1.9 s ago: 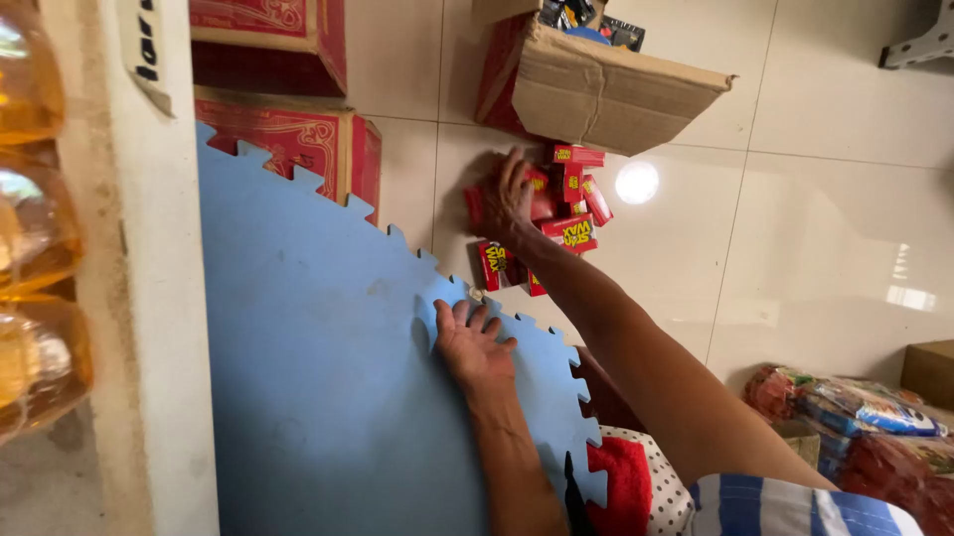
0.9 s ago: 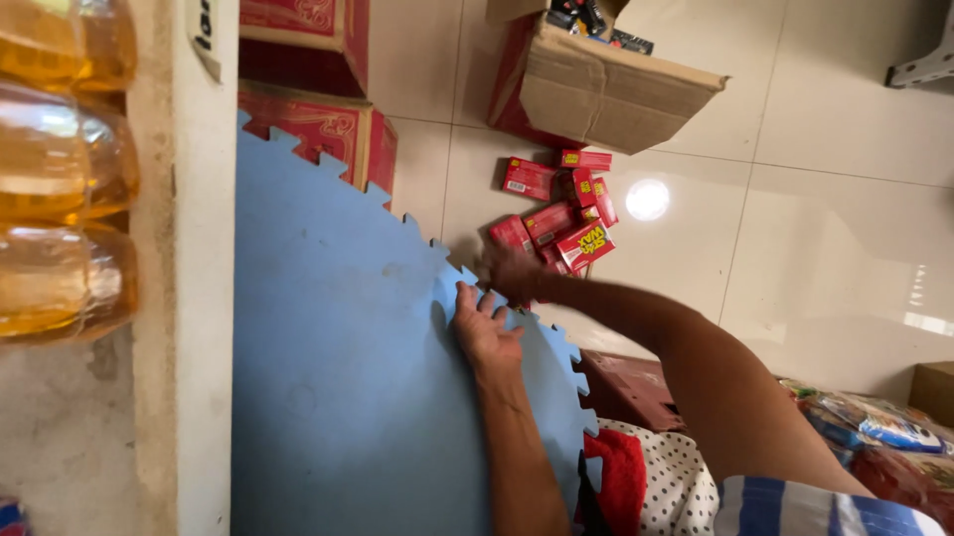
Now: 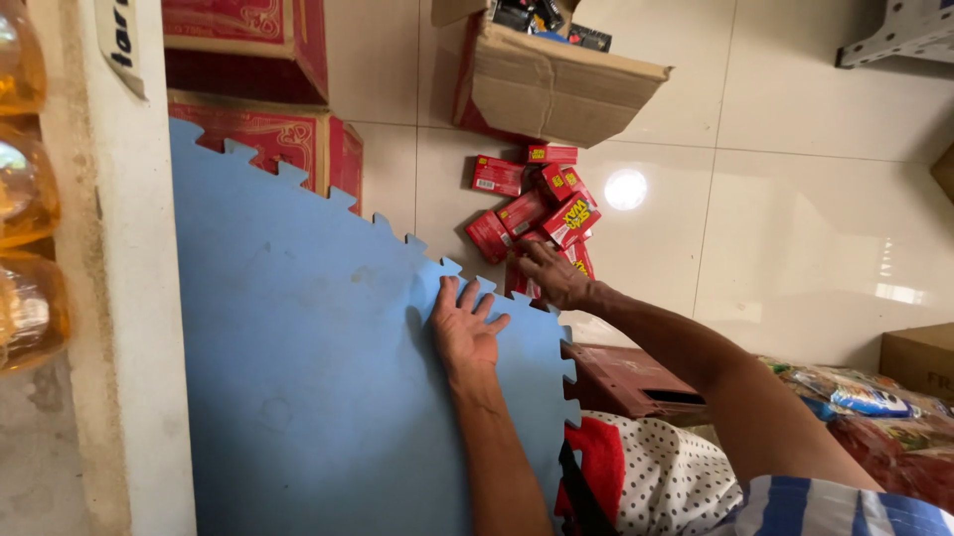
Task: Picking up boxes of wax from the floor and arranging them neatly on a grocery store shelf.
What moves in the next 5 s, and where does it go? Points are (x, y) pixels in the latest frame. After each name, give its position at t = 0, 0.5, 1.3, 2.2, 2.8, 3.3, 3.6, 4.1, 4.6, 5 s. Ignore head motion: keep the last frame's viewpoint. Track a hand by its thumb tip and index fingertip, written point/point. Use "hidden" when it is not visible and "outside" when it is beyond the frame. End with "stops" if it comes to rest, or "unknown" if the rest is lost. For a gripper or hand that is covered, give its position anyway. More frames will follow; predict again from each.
red Star Wax box: (520, 274) (552, 270) outside hidden hidden hidden hidden hidden hidden hidden
blue foam puzzle mat: (346, 357) (336, 375) outside stops
left hand: (441, 281)/(456, 279) (458, 293)/(460, 278) outside outside outside outside outside outside outside outside
right hand: (532, 299)/(515, 263) (548, 291)/(557, 228) outside outside unknown

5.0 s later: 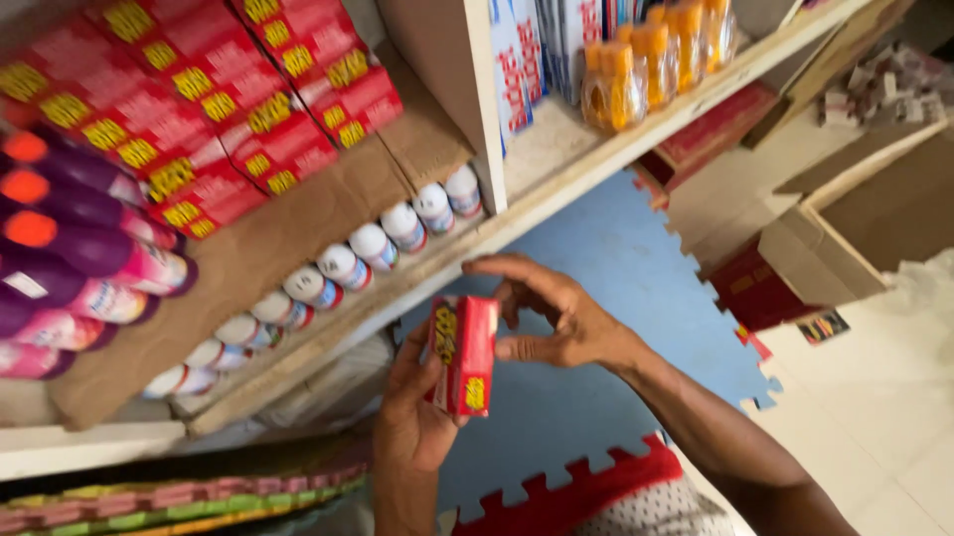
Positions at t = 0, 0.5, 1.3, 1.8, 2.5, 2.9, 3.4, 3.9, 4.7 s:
red Star Wax box: (462, 354) (460, 355) (191, 153) (168, 140) (175, 139) (156, 137) (160, 138) (152, 142) (149, 147)
left hand: (431, 361)/(444, 316) (423, 348)/(433, 315) (200, 260)/(144, 222) (221, 230)/(152, 193) (226, 238)/(145, 190) (217, 214)/(132, 184) stops
right hand: (497, 355)/(474, 267) (505, 380)/(470, 320) (275, 157)/(238, 117) (210, 143)/(189, 96) (223, 161)/(191, 125) (207, 154)/(165, 115) (216, 157)/(165, 116) (226, 154)/(167, 115) (324, 243)/(287, 238)

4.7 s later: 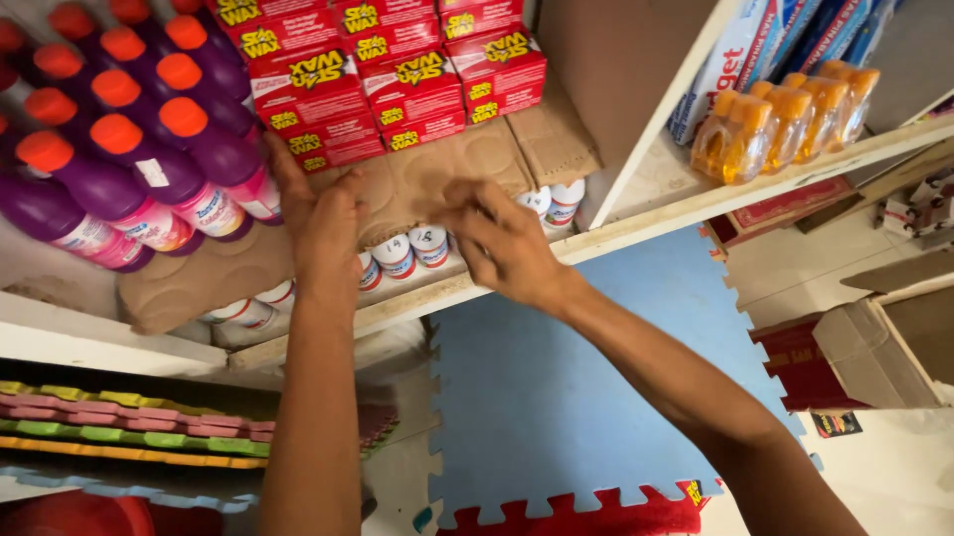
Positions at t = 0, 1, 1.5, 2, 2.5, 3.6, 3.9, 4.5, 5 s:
red Star Wax box: hidden hidden hidden hidden (702, 406) (681, 397) (702, 387) (824, 407) (799, 392)
blue foam puzzle mat: (589, 380) (589, 380) (589, 380) (589, 380) (549, 320) (548, 322) (561, 321) (589, 404) (589, 404)
right hand: (464, 230)/(438, 216) (791, 395)/(786, 381) (787, 470)/(798, 457) (660, 471)/(660, 472) (680, 472)/(695, 457) (660, 425)/(667, 382) (669, 407)/(701, 378) (757, 433)/(836, 401) (738, 432)/(843, 373)

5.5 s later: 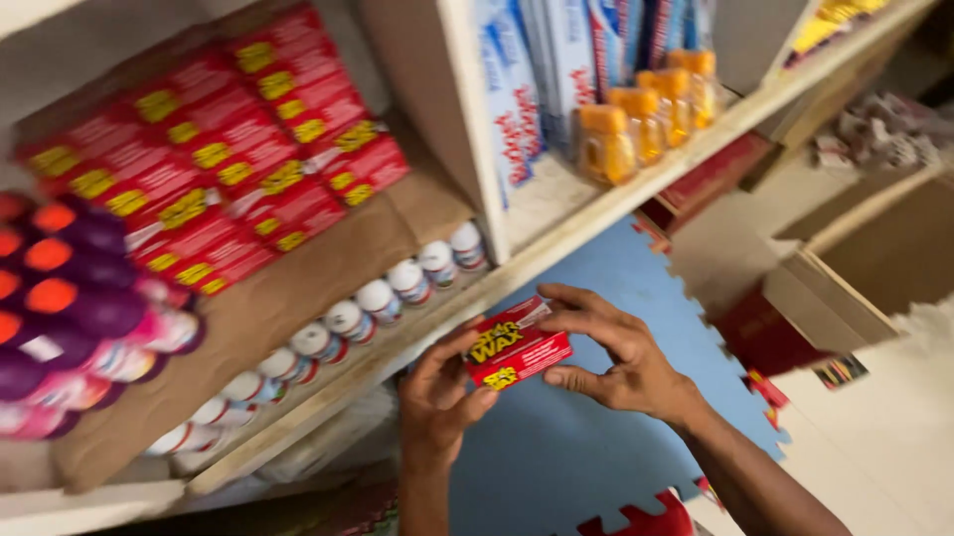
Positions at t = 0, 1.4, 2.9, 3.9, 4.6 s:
red Star Wax box: (516, 344) (237, 183) (220, 187) stops
left hand: (492, 392)/(473, 335) (242, 272)/(196, 217) (252, 277)/(212, 219) (293, 258)/(250, 193) (292, 260)/(251, 194)
right hand: (548, 375)/(542, 319) (300, 200)/(272, 163) (359, 191)/(332, 137) (360, 192)/(342, 145) (362, 197)/(340, 145)

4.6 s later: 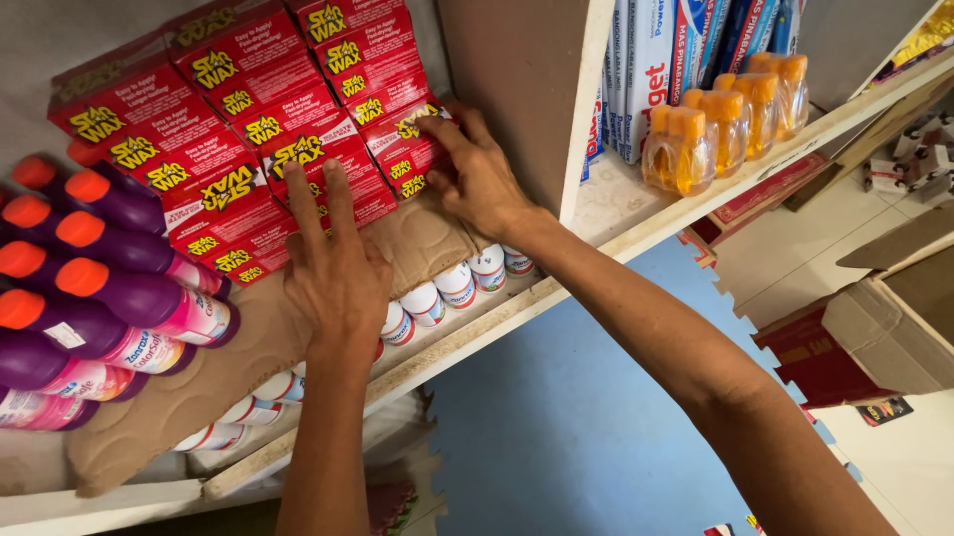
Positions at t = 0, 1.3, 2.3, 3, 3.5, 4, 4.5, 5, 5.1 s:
red Star Wax box: hidden hidden hidden hidden hidden hidden (769, 426) (738, 444) (740, 444)
blue foam puzzle mat: (596, 409) (596, 409) (596, 409) (596, 409) (596, 409) (596, 409) (596, 409) (588, 342) (582, 345)
left hand: (357, 240)/(327, 163) (269, 174)/(209, 104) (318, 213)/(299, 183) (415, 354)/(403, 327) (535, 392)/(526, 366) (707, 436)/(707, 404) (774, 441)/(780, 417) (774, 478)/(764, 455) (761, 482)/(744, 462)
right hand: (436, 177)/(423, 117) (448, 206)/(437, 142) (475, 258)/(468, 205) outside/(909, 531) unknown

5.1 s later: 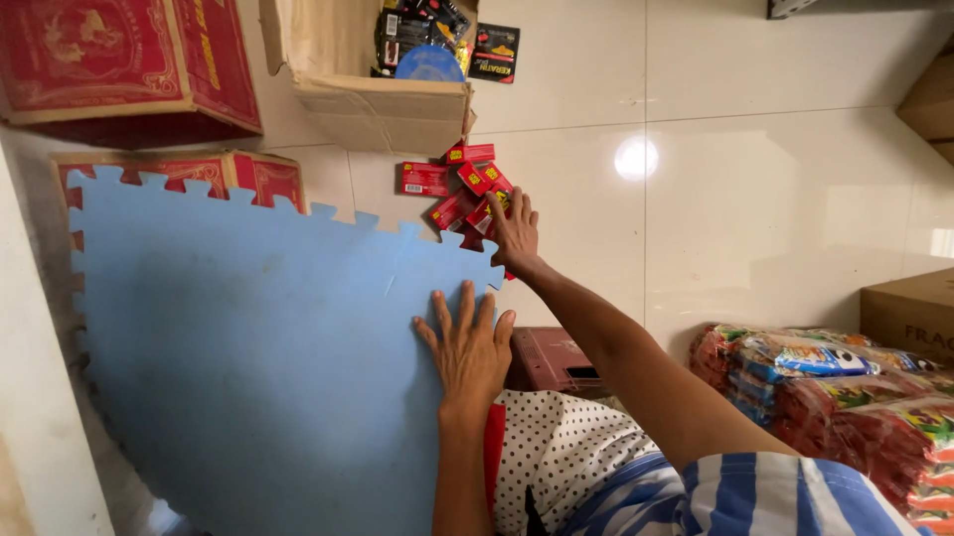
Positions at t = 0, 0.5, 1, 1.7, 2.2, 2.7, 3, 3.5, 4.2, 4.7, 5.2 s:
red Star Wax box: (487, 210) (484, 213) (473, 231) outside outside outside outside outside hidden hidden hidden
blue foam puzzle mat: (268, 357) (276, 364) outside stops
left hand: (508, 317)/(487, 295) (498, 325)/(477, 319) (463, 340)/(430, 301) outside outside outside outside outside unknown
right hand: (496, 262)/(491, 193) (479, 237)/(489, 185) (476, 291)/(499, 191) outside outside outside outside outside unknown

